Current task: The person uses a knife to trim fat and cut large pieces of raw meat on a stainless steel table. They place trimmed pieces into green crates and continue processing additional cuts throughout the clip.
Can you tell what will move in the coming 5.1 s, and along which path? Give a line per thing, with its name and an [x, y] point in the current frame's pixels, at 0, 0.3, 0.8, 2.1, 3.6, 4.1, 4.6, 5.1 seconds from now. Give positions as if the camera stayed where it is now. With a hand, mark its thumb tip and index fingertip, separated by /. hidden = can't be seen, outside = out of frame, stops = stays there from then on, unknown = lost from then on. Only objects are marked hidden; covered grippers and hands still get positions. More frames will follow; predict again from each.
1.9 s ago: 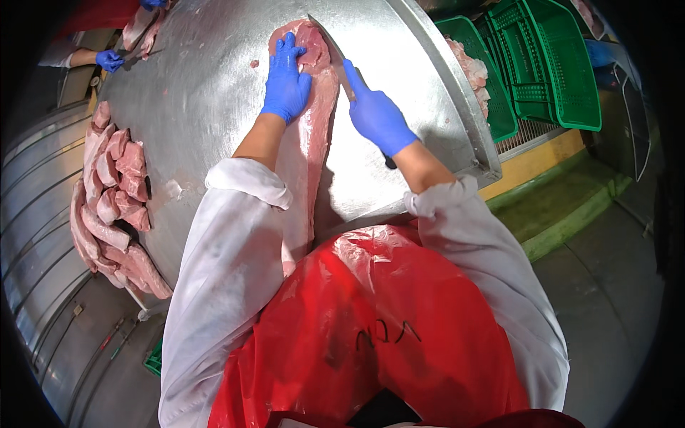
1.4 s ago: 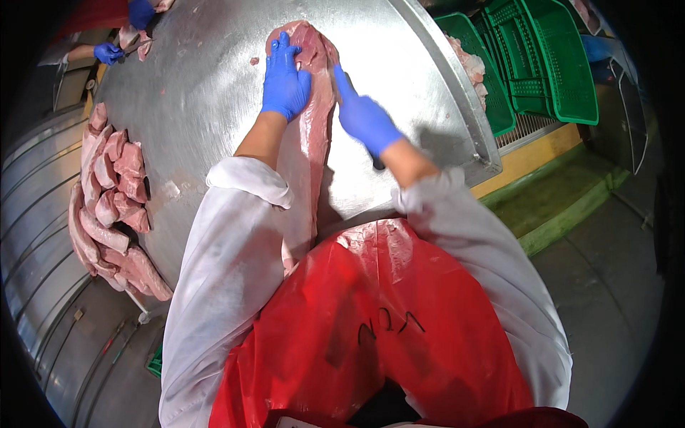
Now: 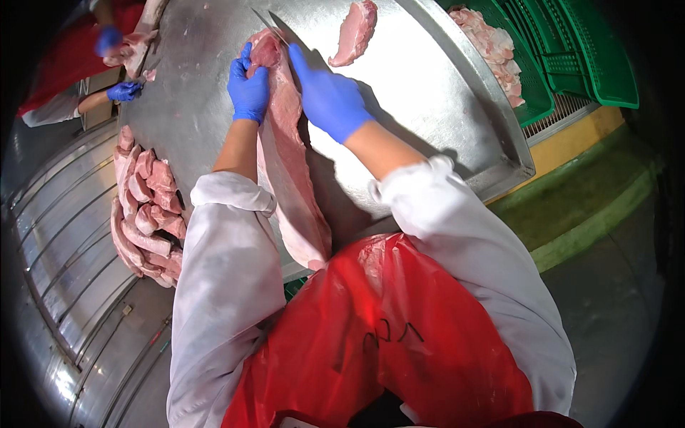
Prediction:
large knife with black handle: [287, 45] [289, 42] [288, 46] [290, 80] [350, 157] [310, 147] [358, 275] [317, 195]
long pork loin: [289, 155] [288, 153] [289, 151] [282, 154] [269, 135] [264, 149] [263, 142] [258, 138]
left hand: [262, 68]/[255, 68] [264, 65]/[257, 57] [264, 64]/[251, 46] [274, 134]/[258, 111] [266, 125]/[238, 108] [292, 172]/[269, 148] [283, 163]/[264, 138] [273, 162]/[251, 140]
right hand: [308, 88]/[299, 47] [306, 82]/[299, 41] [303, 84]/[299, 43] [293, 104]/[293, 64] [362, 177]/[356, 138] [319, 169]/[313, 128] [370, 288]/[359, 256] [319, 215]/[327, 174]

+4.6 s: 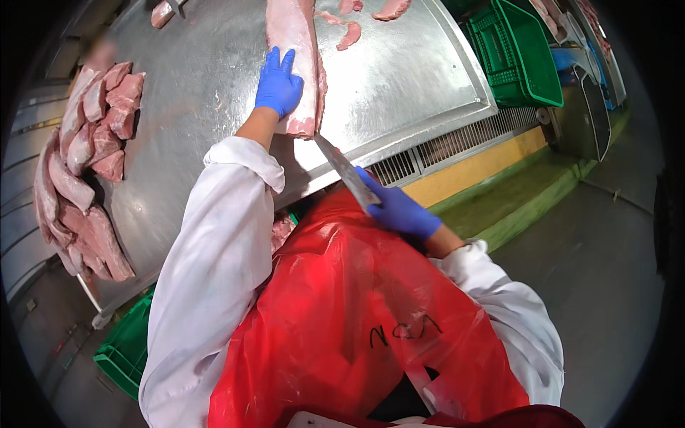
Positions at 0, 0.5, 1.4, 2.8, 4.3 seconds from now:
large knife with black handle: [361, 189] [333, 99] [343, 151] [500, 152] [458, 67]
long pork loin: [293, 48] [287, 46] [261, 47] [256, 38] [256, 38]
left hand: [299, 75]/[290, 50] [287, 74]/[270, 53] [241, 68]/[247, 56] [397, 11]/outside [252, 138]/[226, 127]
right hand: [374, 205]/[365, 165] [331, 117]/[346, 85] [343, 172]/[349, 133] [499, 178]/[509, 145] [464, 86]/[453, 55]

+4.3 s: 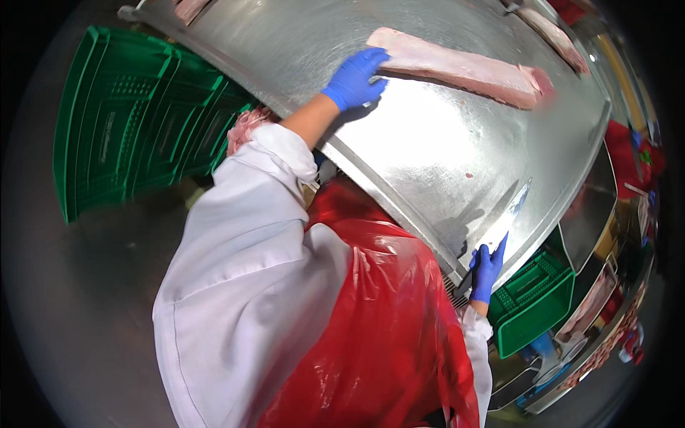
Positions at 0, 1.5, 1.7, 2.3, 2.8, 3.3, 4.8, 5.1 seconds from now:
large knife with black handle: [496, 235] [483, 190] [479, 190] [479, 203] [489, 204] [480, 190] [465, 180] [463, 177]
empty green crate: [102, 118] [102, 118] [102, 118] [102, 118] [102, 118] [102, 118] [213, 232] [238, 188]
left hand: [377, 84]/[380, 60] [272, 175]/[261, 162] [277, 149]/[271, 144] [284, 130]/[283, 127] [279, 167]/[265, 148] [116, 128]/[86, 137] [234, 241]/[214, 239] [269, 224]/[265, 220]
right hand: [481, 245]/[504, 228] [485, 195]/[494, 186] [482, 199]/[492, 189] [487, 201]/[496, 191] [494, 200]/[504, 193] [481, 191]/[487, 177] [467, 178]/[472, 161] [466, 176]/[470, 161]

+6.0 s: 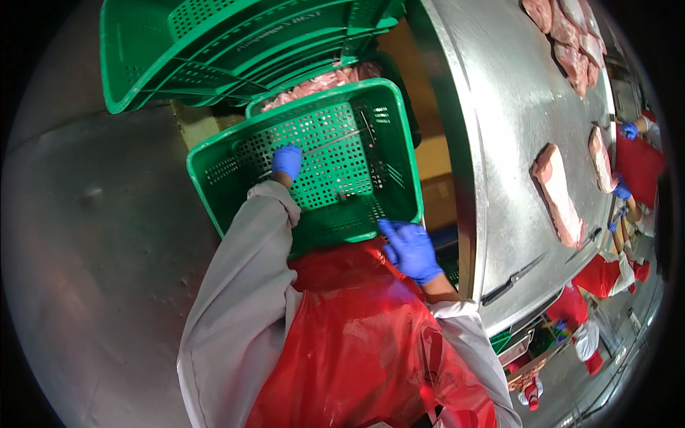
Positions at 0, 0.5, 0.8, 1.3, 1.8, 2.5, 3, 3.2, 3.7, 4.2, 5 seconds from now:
large knife with black handle: [514, 279] [514, 279] [514, 279] [514, 279] [514, 279] [514, 279] [514, 279] [514, 279] [514, 279] [514, 279] [511, 264]
empty green crate: [310, 171] [308, 150] [306, 139] [295, 151] [266, 160] [267, 152] [299, 133] [300, 134] [293, 131] [316, 125] [316, 122]
metal hook rod: [321, 147] [248, 191] [216, 180] [172, 170] [172, 162] [174, 159] [196, 147] [196, 146] [195, 152] [175, 182] [119, 68]
left hand: [293, 158]/[293, 155] [241, 214]/[232, 210] [224, 201]/[213, 203] [209, 200]/[205, 196] [195, 199]/[194, 195] [197, 194]/[196, 190] [224, 182]/[221, 176] [226, 184]/[222, 178] [227, 177]/[220, 174] [212, 185]/[211, 188] [124, 65]/[120, 63]
right hand: [392, 246]/[390, 221] [378, 205]/[380, 200] [398, 195]/[413, 177] [407, 128]/[411, 127] [403, 130]/[402, 129] [400, 153]/[397, 149] [413, 170]/[405, 166] [410, 179]/[409, 174] [382, 172]/[391, 178] [409, 191]/[414, 167] [496, 272]/[503, 277]

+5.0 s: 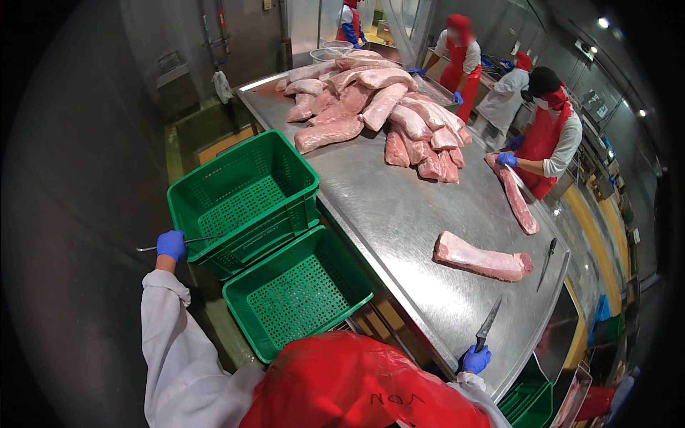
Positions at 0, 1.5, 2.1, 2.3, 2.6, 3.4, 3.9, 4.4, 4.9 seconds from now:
large knife with black handle: [483, 332] [506, 366] [522, 306] [513, 312] [515, 305] [492, 305] [500, 296] [482, 294] [478, 274]
left hand: [183, 242]/[180, 241] [519, 270]/[515, 263] [512, 287]/[504, 281] [511, 288]/[503, 281] [515, 290]/[508, 281] [530, 304]/[524, 300] [534, 307]/[529, 307] [543, 303]/[540, 303] [555, 299]/[552, 297]
right hand: [475, 346]/[486, 346] [496, 370]/[497, 370] [515, 306]/[524, 303] [505, 317]/[515, 307] [506, 309]/[513, 301] [483, 304]/[492, 301] [488, 299]/[501, 299] [472, 296]/[488, 293] [465, 282]/[479, 277]

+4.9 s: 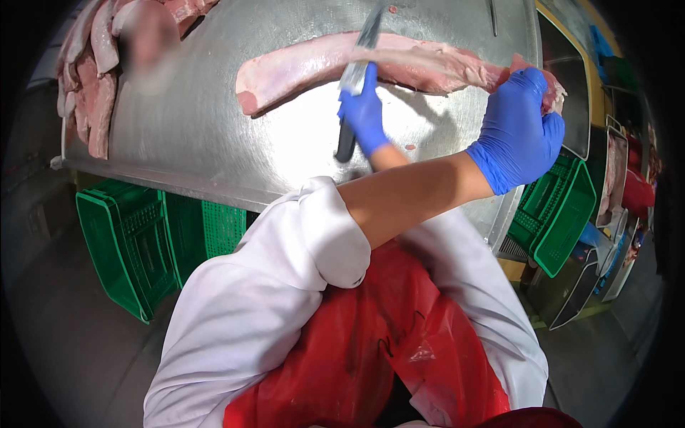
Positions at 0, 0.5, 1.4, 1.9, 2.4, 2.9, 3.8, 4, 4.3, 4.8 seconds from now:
large knife with black handle: [355, 77] [311, 104] [245, 130] [224, 114] [322, 153] [421, 204] [390, 186] [476, 197] [539, 224] [541, 287]
long pork loin: [348, 60] [342, 61] [310, 69] [331, 68] [341, 59] [346, 54] stops
long strip of fat: [466, 71] [469, 69] [441, 59] [480, 24] [417, 99] [384, 138] [422, 150] [422, 150] [415, 144] [550, 214]
fatty meat scrap: hidden hidden hidden hidden hidden hidden [175, 214] [228, 240] hidden hidden
left hand: [558, 102]/[549, 94] [602, 143]/[597, 134] unknown
right hand: [340, 105]/[365, 74] [302, 118]/[327, 83] [241, 107]/[260, 77] [222, 112]/[232, 76] [248, 193]/[221, 155] [435, 222]/[424, 191] [408, 203]/[397, 174] [472, 217]/[488, 188] [522, 238]/[548, 226] [527, 288]/[547, 290]

